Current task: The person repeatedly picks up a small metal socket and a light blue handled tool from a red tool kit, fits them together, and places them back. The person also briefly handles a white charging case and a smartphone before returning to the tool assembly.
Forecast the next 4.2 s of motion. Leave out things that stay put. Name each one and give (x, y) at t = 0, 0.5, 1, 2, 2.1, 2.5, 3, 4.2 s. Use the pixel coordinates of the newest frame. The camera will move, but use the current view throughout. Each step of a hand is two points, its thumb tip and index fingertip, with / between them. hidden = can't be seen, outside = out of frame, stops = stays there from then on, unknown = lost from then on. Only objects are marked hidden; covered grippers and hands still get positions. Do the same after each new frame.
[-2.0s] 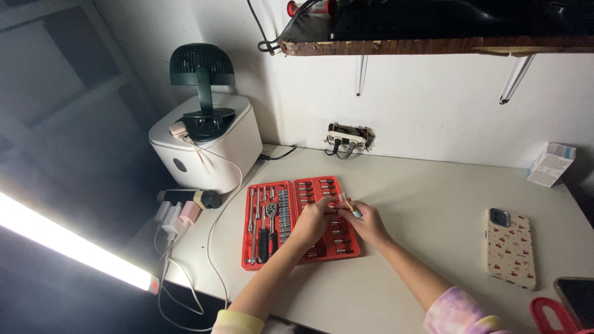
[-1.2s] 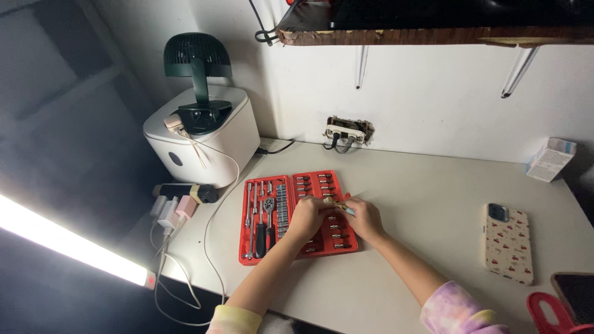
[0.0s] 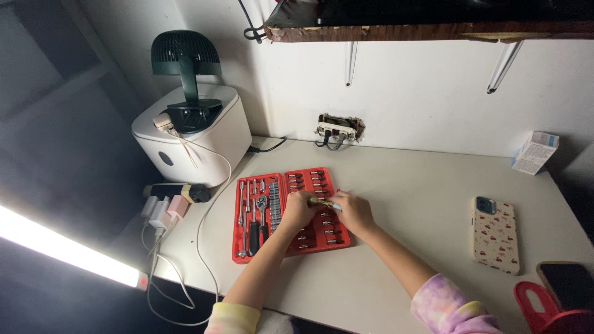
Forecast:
left hand: (320, 207)/(319, 200) (321, 206)/(318, 202) (321, 207)/(321, 202) (322, 207)/(321, 195) (318, 205)/(322, 196) (318, 203)/(320, 195) (318, 203)/(320, 196) (309, 186)/(318, 183)
right hand: (336, 208)/(331, 202) (339, 205)/(332, 203) (329, 207)/(331, 202) (336, 199)/(330, 191) (332, 199)/(327, 191) (322, 199)/(323, 193) (320, 200)/(324, 195) (331, 205)/(329, 199)

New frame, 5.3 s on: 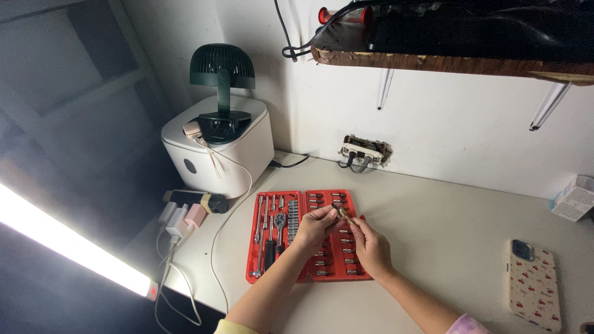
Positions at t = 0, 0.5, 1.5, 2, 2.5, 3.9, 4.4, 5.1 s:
left hand: (333, 210)/(341, 207) (335, 212)/(344, 210) (336, 215)/(342, 210) (336, 214)/(342, 209) (339, 216)/(344, 207) stops

